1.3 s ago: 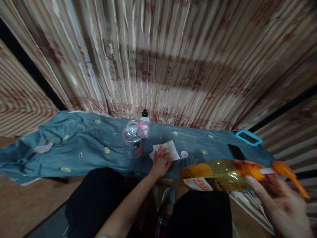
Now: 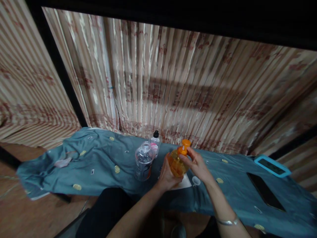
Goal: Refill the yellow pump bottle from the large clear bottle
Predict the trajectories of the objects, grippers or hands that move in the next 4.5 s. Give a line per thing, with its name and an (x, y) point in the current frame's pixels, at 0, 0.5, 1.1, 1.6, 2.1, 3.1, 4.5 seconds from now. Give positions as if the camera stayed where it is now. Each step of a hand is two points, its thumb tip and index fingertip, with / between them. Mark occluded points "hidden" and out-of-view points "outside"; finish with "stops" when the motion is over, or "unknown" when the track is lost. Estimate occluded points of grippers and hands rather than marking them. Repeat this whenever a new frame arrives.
orange pump head with tube: (184, 147) (184, 150) (183, 151) (184, 151) (185, 151) (192, 144) (284, 144)
left hand: (183, 177)/(171, 153) (181, 183)/(171, 157) (181, 184)/(172, 157) (181, 184)/(172, 157) (182, 183)/(173, 157) stops
right hand: (179, 153)/(179, 153) (180, 157)/(181, 155) (178, 159)/(181, 152) (175, 160)/(182, 151) (175, 160)/(184, 152) (187, 151)/(185, 144) (263, 143)/(277, 141)

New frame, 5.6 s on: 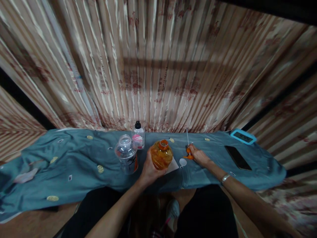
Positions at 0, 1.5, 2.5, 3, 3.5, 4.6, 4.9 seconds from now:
yellow bottle: (161, 154) (163, 156) (164, 155) (164, 155) (164, 155) (167, 151) (168, 151)
large clear bottle with orange label: (127, 155) (127, 155) (126, 155) (151, 200) (200, 217) (200, 175) (202, 178)
left hand: (167, 169)/(154, 147) (144, 189)/(150, 193) (135, 160)/(121, 151) (162, 216)/(147, 180) unknown
right hand: (185, 153)/(186, 148) (162, 156)/(167, 150) (151, 227)/(149, 209) (179, 212)/(159, 212) (207, 227)/(192, 221) (217, 189)/(205, 183) (221, 193)/(209, 186)

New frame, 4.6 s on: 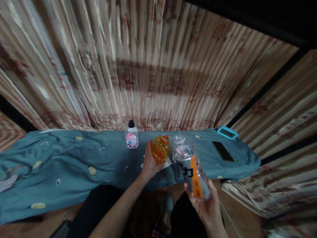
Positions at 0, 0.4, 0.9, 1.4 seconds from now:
right hand: (205, 180)/(195, 176) (209, 183)/(198, 178) (213, 182)/(203, 177) (216, 191)/(208, 177)

